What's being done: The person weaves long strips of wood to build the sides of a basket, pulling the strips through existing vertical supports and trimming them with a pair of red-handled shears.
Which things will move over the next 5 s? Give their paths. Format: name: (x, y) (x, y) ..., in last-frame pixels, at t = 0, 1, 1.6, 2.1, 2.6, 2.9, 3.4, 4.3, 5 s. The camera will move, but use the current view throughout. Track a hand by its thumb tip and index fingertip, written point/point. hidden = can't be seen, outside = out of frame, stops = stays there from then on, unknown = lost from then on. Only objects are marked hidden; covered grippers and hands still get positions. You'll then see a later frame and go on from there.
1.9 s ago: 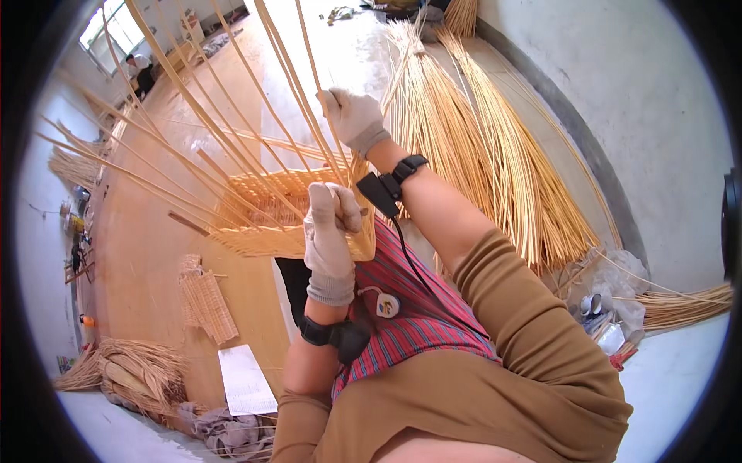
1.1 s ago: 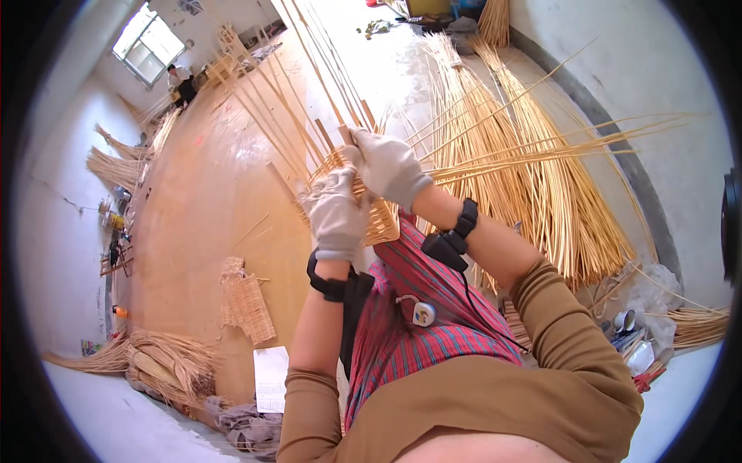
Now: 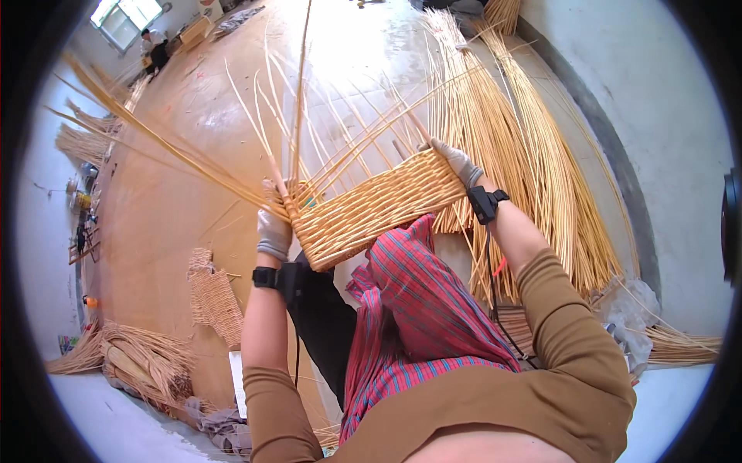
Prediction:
woven wicker basket: (377, 206) (355, 206) (362, 256) (354, 250) (348, 246) (355, 249) (356, 261) (349, 260) (353, 252)
left hand: (266, 186)/(292, 182) (218, 216)/(235, 197) (272, 310)/(273, 294) (299, 281)/(287, 271) (305, 303)/(294, 295) (311, 297)/(296, 285) (300, 316)/(294, 312) (239, 332)/(246, 313) (317, 280)/(293, 269)
right hand: (435, 137)/(421, 148) (429, 120)/(409, 128) (421, 236)/(427, 206) (412, 262)/(391, 214) (416, 257)/(391, 243) (419, 265)/(392, 230) (349, 367)/(319, 358) (371, 241)/(367, 266) (367, 240)/(363, 234)

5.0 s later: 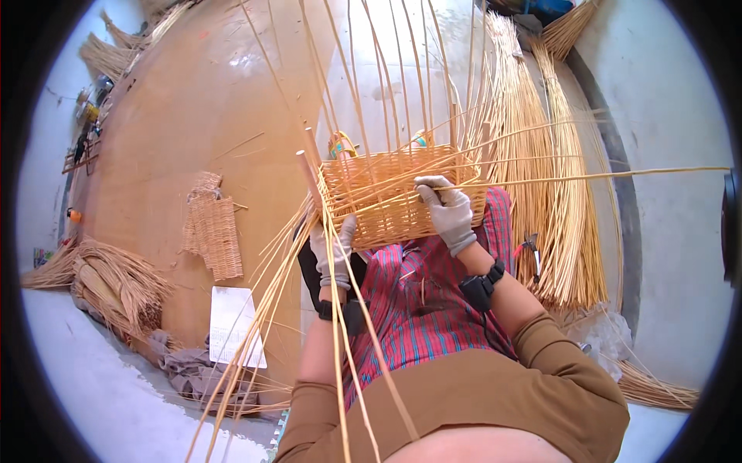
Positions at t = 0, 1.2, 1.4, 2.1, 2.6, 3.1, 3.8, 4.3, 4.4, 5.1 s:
left hand: (356, 217)/(328, 202) (346, 216)/(309, 190) (345, 215)/(304, 191) (384, 199)/(384, 204) (387, 199)/(385, 204) (439, 184)/(434, 188) (414, 217)/(405, 197) (335, 211)/(329, 211) (339, 216)/(332, 216) (338, 229)/(323, 217)
right hand: (419, 188)/(417, 181) (334, 137)/(346, 79) (423, 171)/(440, 143) (408, 138)/(415, 99) (440, 152)/(450, 122) (459, 149)/(461, 130) (467, 104)/(466, 83) (440, 214)/(446, 180) (439, 218)/(449, 186) (432, 202)/(448, 173)

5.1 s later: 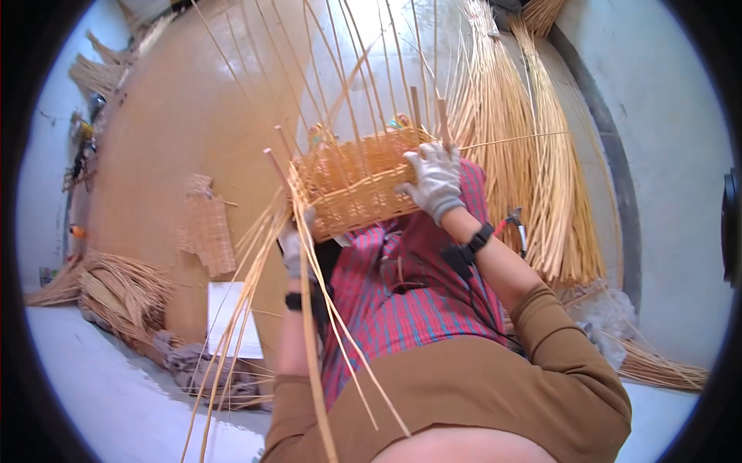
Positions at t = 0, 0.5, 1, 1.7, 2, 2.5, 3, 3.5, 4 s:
woven wicker basket: (365, 183) (380, 178) (375, 182) (369, 177) (373, 179) (369, 181) stops
left hand: (308, 212)/(296, 202) (310, 225)/(293, 209) (313, 229)/(293, 214) (336, 196)/(327, 175) (334, 181)/(336, 179) (336, 179)/(330, 188) (377, 167)/(365, 167) (415, 180)/(421, 146) (441, 171)/(430, 130)
right hand: (398, 180)/(411, 150) (291, 150)/(326, 132) (281, 154)/(290, 132) (393, 178)/(391, 174) (326, 130)/(328, 99) (403, 170)/(400, 162) (411, 114)/(418, 87) (460, 84)/(462, 68) (484, 130)/(484, 107)

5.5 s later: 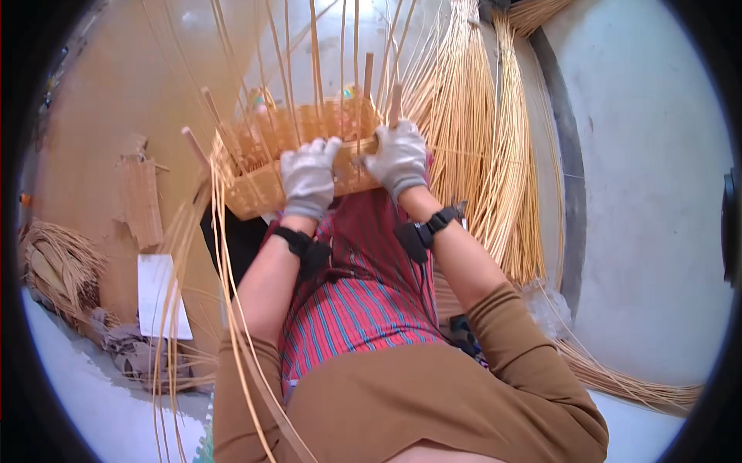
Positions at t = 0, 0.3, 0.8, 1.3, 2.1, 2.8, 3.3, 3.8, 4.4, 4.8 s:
woven wicker basket: (301, 156) (303, 159) (317, 156) (301, 158) stops
left hand: (331, 164)/(336, 144) (335, 166)/(338, 140) (224, 201)/(213, 195) (221, 210)/(222, 207) (239, 195)/(234, 160) (261, 175)/(223, 153) (248, 173)/(221, 153) (269, 191)/(269, 186) (305, 135)/(297, 128) (351, 138)/(344, 137)
right hand: (359, 159)/(381, 137) (364, 159)/(385, 138) (374, 163)/(394, 139) (257, 260)/(236, 251) (287, 254)/(283, 249) (300, 173)/(297, 164) (256, 85)/(282, 34) (353, 145)/(354, 142) (383, 135)/(387, 120) (414, 145)/(431, 128)

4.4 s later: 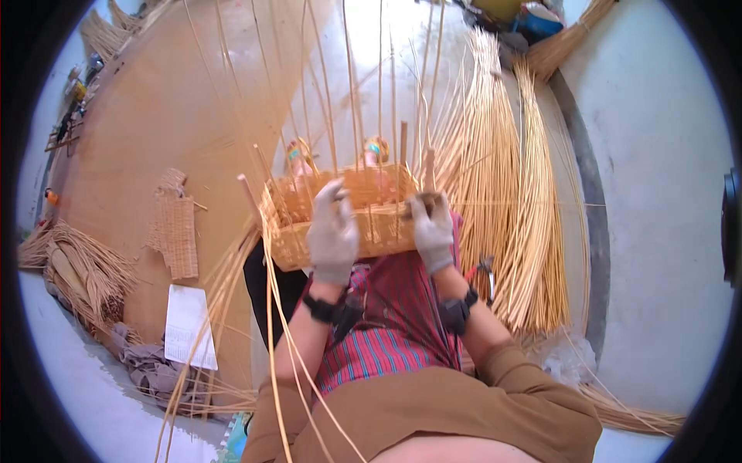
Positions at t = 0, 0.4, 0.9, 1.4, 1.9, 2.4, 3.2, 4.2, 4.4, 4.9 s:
left hand: (344, 199)/(336, 192) (385, 200)/(379, 200) (265, 235)/(256, 230) (301, 265)/(301, 255) (297, 247)/(294, 206) (292, 244)/(303, 207) (361, 197)/(355, 208) (396, 222)/(412, 195) (331, 241)/(329, 229) (270, 254)/(265, 251)
right hand: (415, 199)/(419, 185) (443, 207)/(459, 189) (302, 278)/(296, 273) (359, 196)/(346, 194) (360, 204)/(352, 205) (330, 160)/(332, 145) (383, 176)/(385, 162) (449, 188)/(448, 158) (456, 184)/(464, 158) (263, 306)/(251, 286)

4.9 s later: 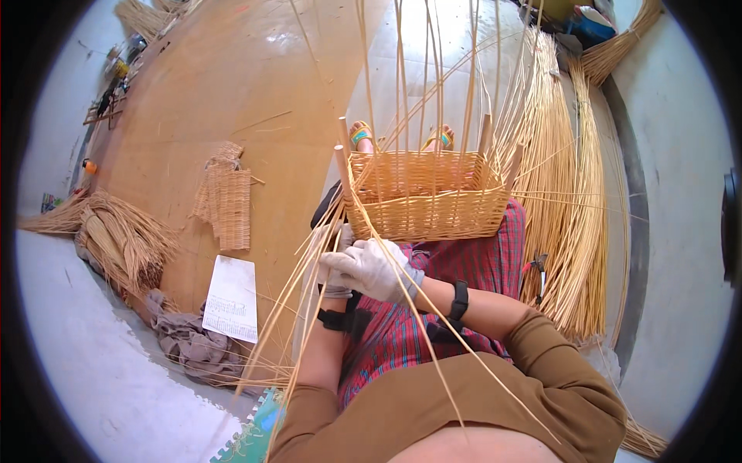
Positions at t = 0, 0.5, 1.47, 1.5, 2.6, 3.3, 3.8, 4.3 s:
woven wicker basket: (425, 197) (424, 196) (415, 197) (412, 193) (410, 195) (428, 193) (424, 194) (417, 194)
left hand: (346, 228)/(340, 224) (350, 224)/(350, 178) (380, 202)/(356, 177) (379, 203)/(350, 176) (384, 210)/(358, 181) (377, 209)/(361, 188) (371, 208)/(360, 192) (354, 216)/(337, 196)
right hand: (339, 278)/(330, 257) (342, 290)/(357, 280) (463, 187)/(458, 180) (456, 204)/(451, 199) (392, 211)/(377, 188) (408, 254)/(395, 237) (405, 209)/(412, 184) (389, 219)/(394, 194)

